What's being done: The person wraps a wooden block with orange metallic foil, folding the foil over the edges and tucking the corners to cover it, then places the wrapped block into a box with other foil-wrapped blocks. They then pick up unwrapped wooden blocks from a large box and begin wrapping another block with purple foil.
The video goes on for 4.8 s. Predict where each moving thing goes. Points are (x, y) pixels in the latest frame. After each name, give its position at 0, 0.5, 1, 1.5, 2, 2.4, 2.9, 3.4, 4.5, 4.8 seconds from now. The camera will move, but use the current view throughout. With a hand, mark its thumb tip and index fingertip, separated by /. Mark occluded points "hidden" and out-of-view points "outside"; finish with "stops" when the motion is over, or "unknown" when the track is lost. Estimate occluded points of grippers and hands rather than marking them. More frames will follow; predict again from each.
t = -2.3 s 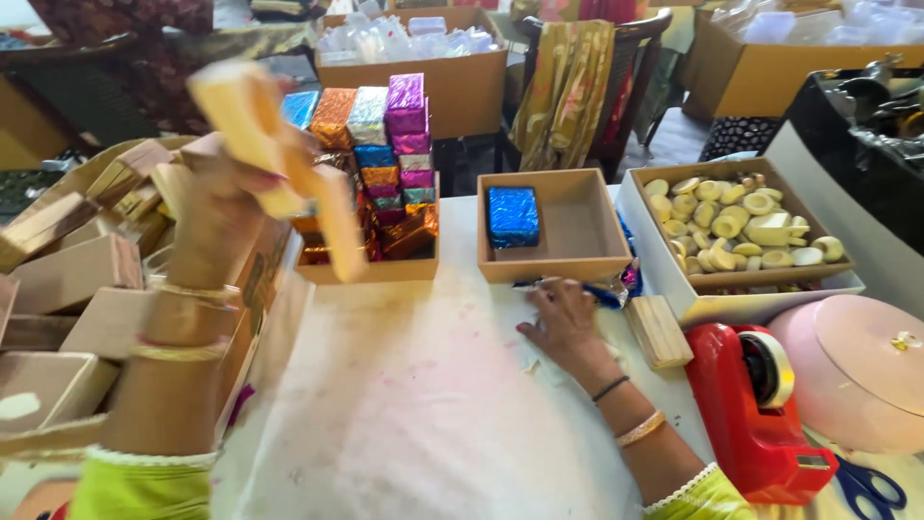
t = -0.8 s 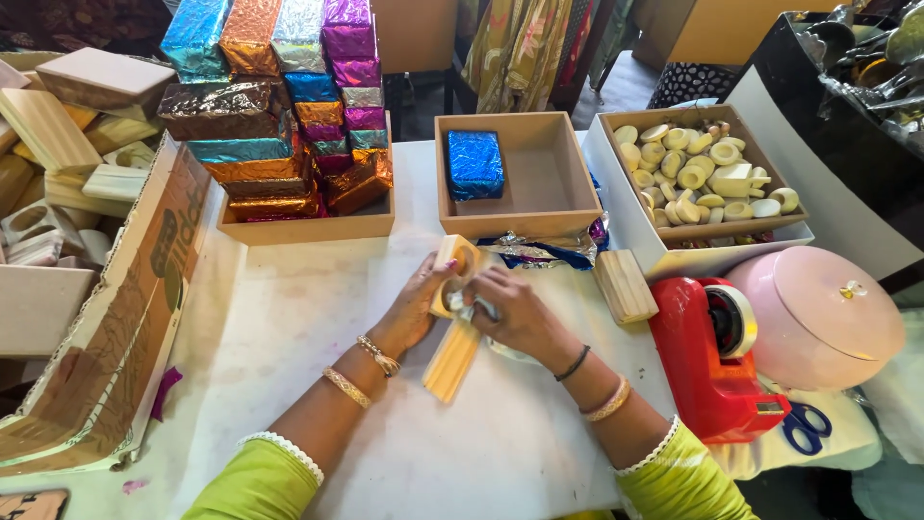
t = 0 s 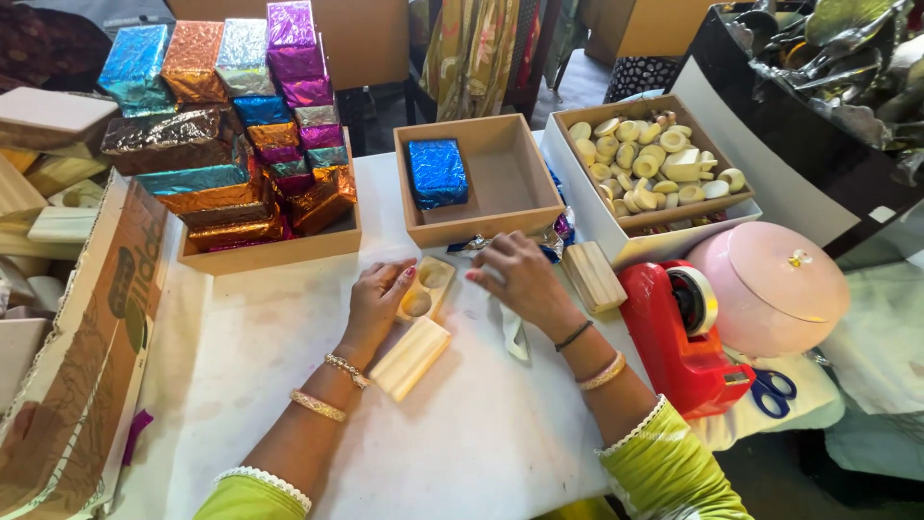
wooden base with two round holes: (426, 289) (426, 289) (429, 290) (424, 300) (424, 300) (426, 289) (428, 285) (410, 295) (436, 310) (438, 303)
striped pale wooden lid: (410, 358) (410, 358) (410, 358) (410, 358) (410, 358) (410, 358) (410, 358) (410, 358) (421, 316) (431, 302)
small white wiping cloth: (513, 329) (485, 317) (485, 317) (485, 317) (485, 317) (485, 317) (479, 298) (467, 280) (500, 317) (500, 317)
small round wooden cup: hidden hidden hidden (435, 276) (418, 281) (419, 291) (423, 298) hidden hidden hidden
small round wooden cup: hidden hidden hidden (457, 257) (446, 256) (437, 269) (438, 272) hidden (436, 289) hidden
left hand: (409, 273)/(412, 263) (415, 282)/(416, 273) (416, 281)/(417, 272) (442, 292)/(421, 246) (433, 290)/(424, 260) (428, 293)/(426, 260) (418, 288)/(418, 267) (409, 280)/(414, 265) (426, 301)/(390, 268) (431, 332)/(427, 259)
right hand: (469, 278)/(481, 268) (608, 175)/(629, 157) (627, 174)/(635, 169) (443, 265)/(447, 245) (440, 265)/(441, 244) (435, 265)/(433, 251) (462, 246)/(467, 233) (413, 302)/(414, 286) (445, 268)/(435, 261) (444, 270)/(436, 264)

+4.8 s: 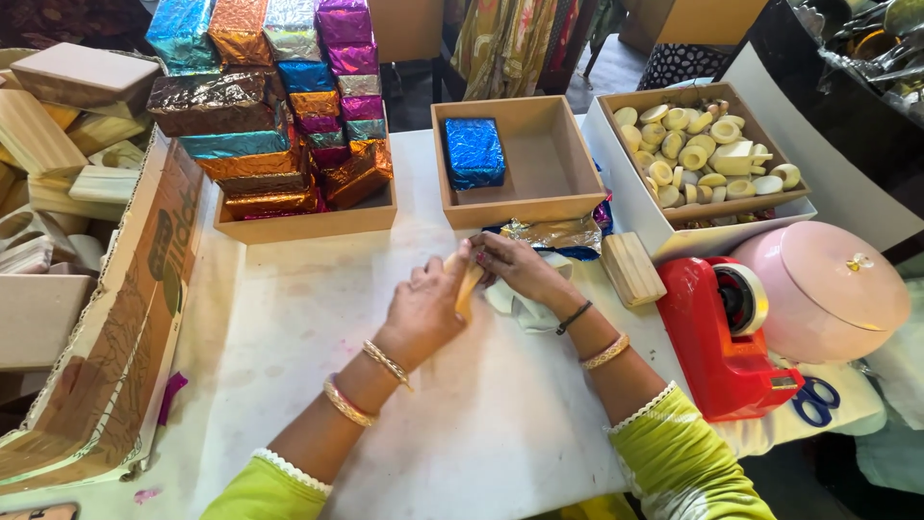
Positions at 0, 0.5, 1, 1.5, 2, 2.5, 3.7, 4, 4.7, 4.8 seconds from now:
wooden base with two round holes: (471, 289) (447, 287) (444, 295) (432, 300) (437, 300) (434, 299) (435, 301) (438, 303) (423, 293) (424, 293)
striped pale wooden lid: (463, 287) (447, 269) (447, 275) (436, 279) stops
long pale wooden block: (36, 134) (36, 134) (36, 134) (36, 134) (36, 134) (36, 134) (36, 134) (36, 134) outside outside
left hand: (459, 318)/(459, 244) (431, 296)/(439, 237) (432, 298)/(444, 236) (379, 225)/(368, 208) (113, 184)/(74, 175) (139, 261)/(99, 232) (141, 241)/(134, 257) (129, 262)/(117, 265) (88, 155)/(58, 116) (86, 169)/(86, 139)
right hand: (476, 257)/(467, 250) (462, 286)/(464, 250) (458, 305)/(457, 256) (455, 306)/(454, 258) (457, 309)/(456, 262) (454, 308)/(453, 261) (453, 309)/(454, 262) (456, 313)/(456, 265) (443, 306)/(446, 260) (442, 308)/(449, 263)

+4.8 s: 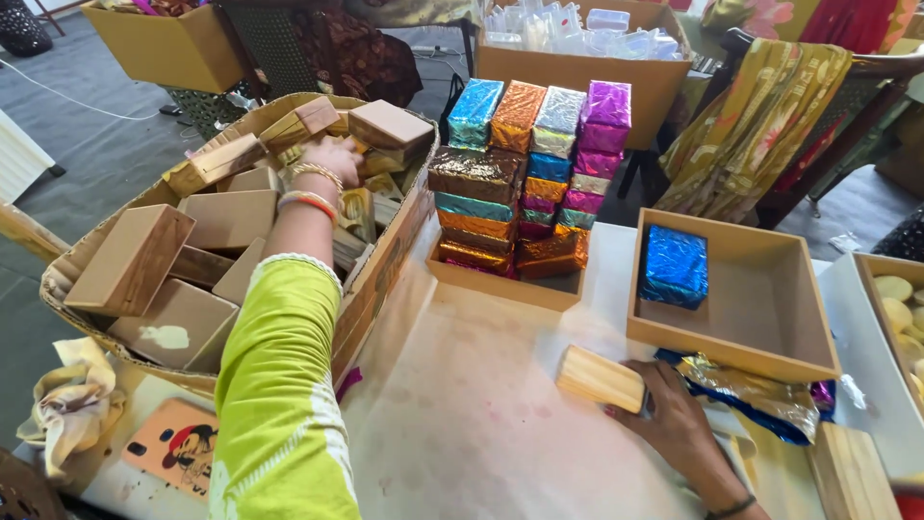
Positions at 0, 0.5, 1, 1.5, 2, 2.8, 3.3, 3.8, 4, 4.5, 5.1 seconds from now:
long pale wooden block: (325, 147) (291, 167) (337, 183) (337, 183) (337, 183) (337, 183) (337, 183) (382, 207) (337, 170) (324, 199) (324, 199)
left hand: (353, 183)/(360, 159) (370, 188)/(343, 176) (385, 195)/(378, 197) (393, 213)/(383, 224) (399, 223)/(385, 235) (397, 222)/(380, 236) (389, 210)/(376, 216) (383, 215)/(395, 185) (355, 136)/(352, 125) (401, 190)/(414, 181) (379, 221)/(375, 230)

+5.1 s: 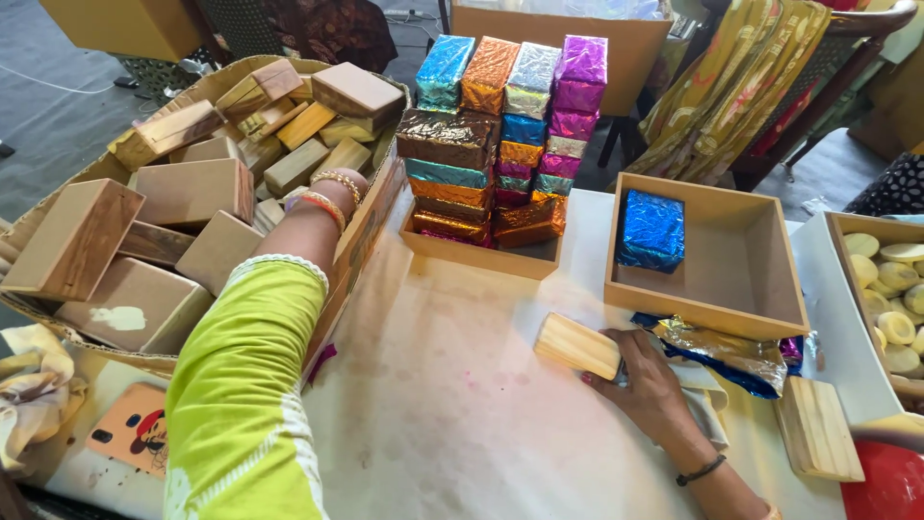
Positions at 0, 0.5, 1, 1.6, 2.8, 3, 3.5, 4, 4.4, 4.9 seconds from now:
left hand: (356, 192)/(352, 201) (332, 222)/(323, 222) (333, 218)/(320, 222) (324, 214)/(312, 218) (321, 197)/(306, 213) (310, 202)/(296, 219) (317, 269)/(303, 288) (297, 216)/(284, 235) (334, 190)/(319, 215) (325, 178)/(316, 190)

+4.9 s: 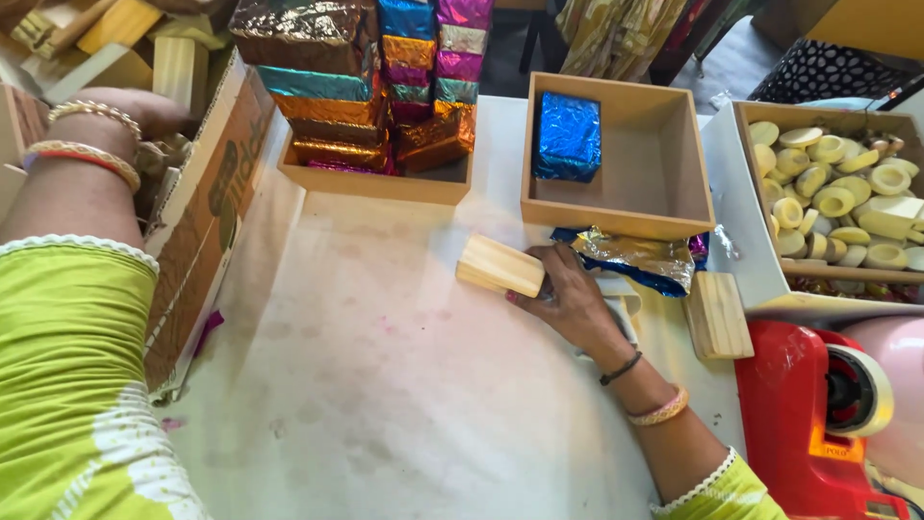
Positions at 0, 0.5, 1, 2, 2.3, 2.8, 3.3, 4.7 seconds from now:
striped pale wooden lid: (501, 264) (498, 266) (495, 260) (500, 254) (501, 256) (501, 260) (498, 262) (498, 246)
left hand: (189, 117)/(181, 134) (190, 124)/(156, 125) (227, 93)/(169, 91) (385, 164)/(378, 168) (167, 82)/(162, 89) (177, 113)/(171, 108) (155, 102)/(150, 93) outside

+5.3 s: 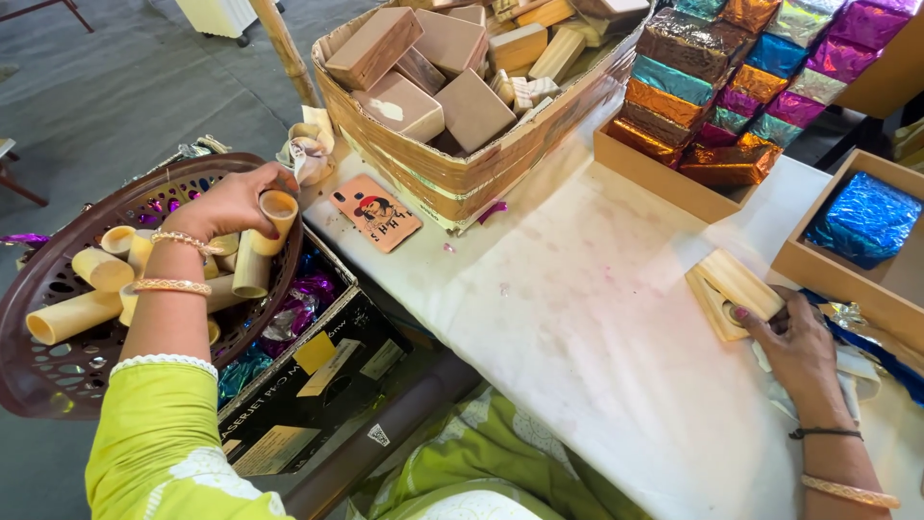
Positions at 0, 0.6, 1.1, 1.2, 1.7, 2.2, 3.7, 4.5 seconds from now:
wooden base with two round holes: (720, 306) (721, 313) (711, 325) (709, 324) (709, 317) (709, 319) (700, 314) (701, 313)
striped pale wooden lid: (741, 283) (742, 295) (731, 302) (728, 301) (730, 294) (730, 298) (721, 294) (720, 294)
small round wooden cup: (733, 313) (733, 323) (726, 332) (723, 331) (723, 324) (723, 329) (714, 324) (713, 324)
left hand: (278, 238)/(293, 189) (348, 76)/(334, 83) (567, 87)/(569, 80) (560, 95)/(573, 84) (547, 89)/(538, 82) (558, 66)/(542, 48) (558, 49)/(552, 51) (555, 73)/(571, 61)
right hand: (738, 318)/(770, 298) (738, 326)/(769, 304) (729, 329)/(758, 309) (726, 328)/(756, 308) (726, 323)/(757, 305) (725, 324)/(758, 305) (714, 320)/(751, 302) (713, 320)/(749, 302)

